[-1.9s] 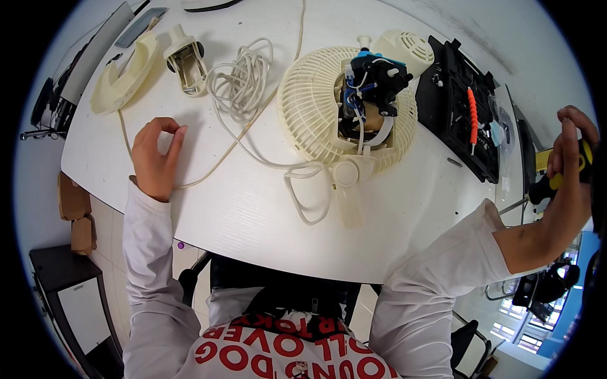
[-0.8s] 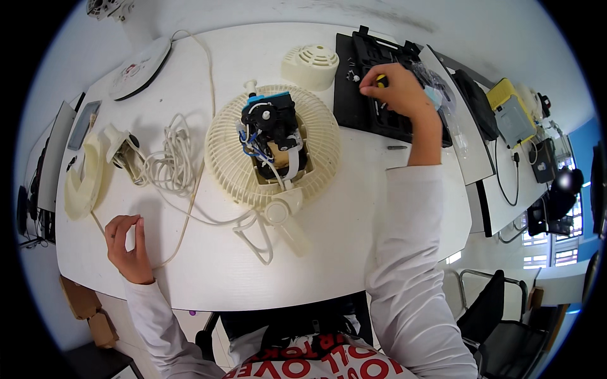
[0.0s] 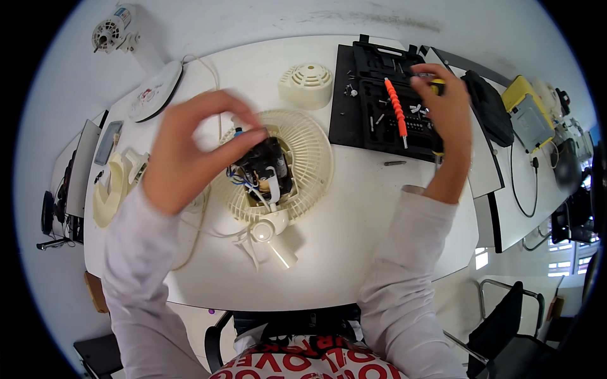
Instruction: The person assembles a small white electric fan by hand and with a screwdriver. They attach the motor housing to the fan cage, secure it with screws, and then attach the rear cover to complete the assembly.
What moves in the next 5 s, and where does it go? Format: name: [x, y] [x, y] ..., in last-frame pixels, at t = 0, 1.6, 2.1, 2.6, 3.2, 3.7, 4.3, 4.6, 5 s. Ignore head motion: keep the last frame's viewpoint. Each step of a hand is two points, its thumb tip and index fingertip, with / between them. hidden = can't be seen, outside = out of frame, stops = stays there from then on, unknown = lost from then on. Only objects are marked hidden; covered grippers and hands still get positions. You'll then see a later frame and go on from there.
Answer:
black and yellow screwdriver: [437, 90] [487, 135] [486, 137] [485, 136] [484, 135] [480, 133] [478, 127] [478, 125] [484, 122]
small metal screw: hidden hidden hidden hidden hidden hidden hidden [348, 83] [352, 104]
left hand: [252, 138]/[248, 127] [338, 89]/[337, 87] [337, 83]/[337, 82] [335, 85]/[336, 85] [331, 95]/[333, 90] [335, 94]/[336, 91] [340, 85]/[341, 83] [343, 78]/[345, 78] [337, 39]/[337, 40]
right hand: [413, 80]/[416, 72] [495, 80]/[496, 74] [492, 81]/[493, 73] [489, 79]/[492, 71] [486, 73]/[488, 64] [481, 65]/[484, 55] [475, 57]/[476, 48] [473, 56]/[473, 47] [492, 53]/[493, 44]

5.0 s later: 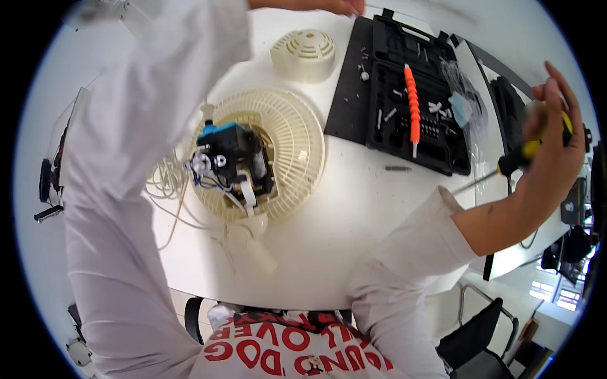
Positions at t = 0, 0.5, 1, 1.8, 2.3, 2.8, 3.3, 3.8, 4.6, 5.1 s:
black and yellow screwdriver: [515, 159] [549, 287] [478, 316] [377, 213] [377, 215] [324, 154] [306, 136] [283, 133] [286, 122] [333, 131]
small metal screw: [359, 90] [356, 147] [347, 220] [351, 213] [301, 206] [244, 153] [224, 143] [205, 154] [210, 157] [199, 155]
left hand: [349, 11]/[350, 12] [332, 228]/[336, 229] [331, 212]/[345, 200] [190, 189]/[174, 154] [217, 170]/[216, 140] [233, 151]/[227, 124] [235, 154]/[233, 128] [232, 151]/[227, 128] [235, 152]/[229, 128] [239, 150]/[235, 125]

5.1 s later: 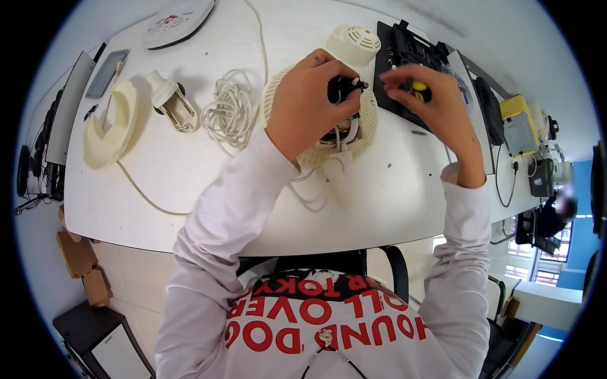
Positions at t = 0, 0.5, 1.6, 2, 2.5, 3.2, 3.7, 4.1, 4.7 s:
black and yellow screwdriver: [422, 92] [396, 166] [423, 121] [390, 86] [386, 95] [387, 101] [394, 101] [502, 78] [485, 71]
small metal screw: [389, 165] [385, 163] [380, 104] [344, 82] [343, 82] [344, 82] [348, 77] hidden hidden
right hand: [394, 97]/[390, 83] [392, 170]/[389, 161] [390, 110]/[391, 99] [361, 83]/[358, 74] [360, 85]/[357, 78] [361, 88]/[357, 78] [371, 85]/[372, 67] unknown

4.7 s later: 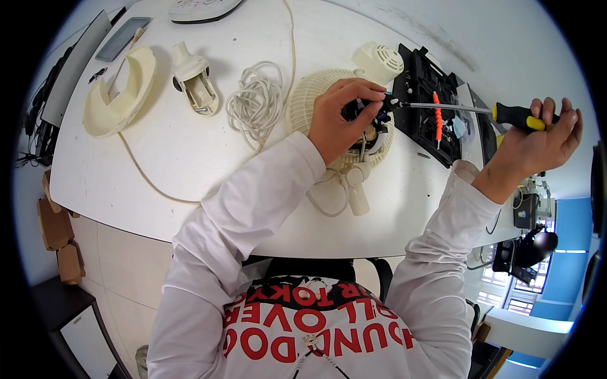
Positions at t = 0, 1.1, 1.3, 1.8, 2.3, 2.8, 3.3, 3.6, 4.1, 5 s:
black and yellow screwdriver: [501, 113] [493, 89] [488, 85] [484, 74] [488, 82] [491, 85] [492, 89] [494, 93] [502, 102] [502, 96]
small metal screw: [396, 101] [398, 103] [398, 103] [398, 103] [404, 105] [414, 106] [418, 110] [420, 111] stops
right hand: [571, 115]/[572, 112] [554, 90]/[556, 56] [562, 88]/[548, 40] [557, 66]/[547, 36] [558, 87]/[545, 41] [536, 64]/[547, 42] [540, 66]/[546, 46] [545, 71]/[550, 47] unknown

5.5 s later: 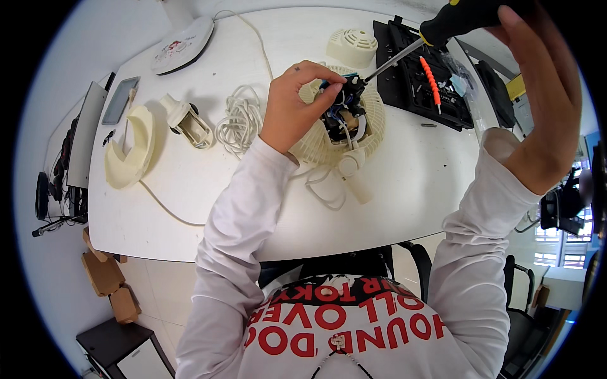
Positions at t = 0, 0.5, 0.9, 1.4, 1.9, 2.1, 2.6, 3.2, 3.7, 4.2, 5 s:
left hand: [334, 87]/[339, 80] [332, 89]/[338, 82] [333, 88]/[342, 80] [333, 90]/[339, 82] [336, 92]/[341, 83] [337, 92]/[341, 83] [337, 91]/[342, 81] [337, 92]/[342, 81] [339, 91]/[343, 82] [339, 93]/[342, 82] [326, 84]/[325, 70]

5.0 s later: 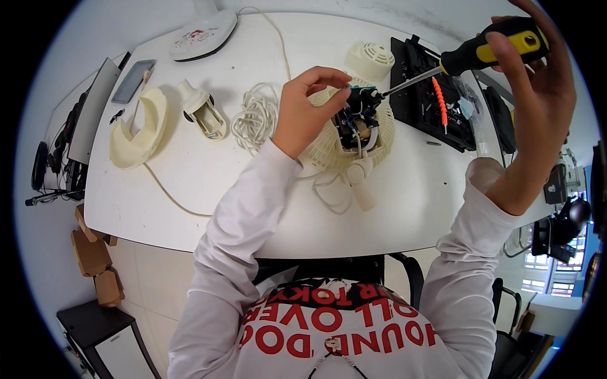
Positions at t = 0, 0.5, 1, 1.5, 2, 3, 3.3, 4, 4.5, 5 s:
black and yellow screwdriver: [451, 63] [444, 58] [448, 53] [464, 62] [505, 62] [449, 119] [448, 124] [477, 74] [462, 67] [437, 46]
small metal screw: hidden hidden hidden hidden hidden hidden hidden [372, 94] [364, 92] [358, 93]
left hand: [345, 93]/[345, 79] [345, 99]/[343, 90] [353, 108]/[354, 99] [354, 108]/[356, 97] [356, 104]/[359, 91] [358, 103]/[358, 91] [354, 103]/[356, 94] [361, 100]/[354, 73] [361, 102]/[354, 79] [360, 104]/[351, 82]
right hand: [483, 27]/outside [478, 19]/outside [511, 17]/outside [508, 18]/[516, 19] unknown

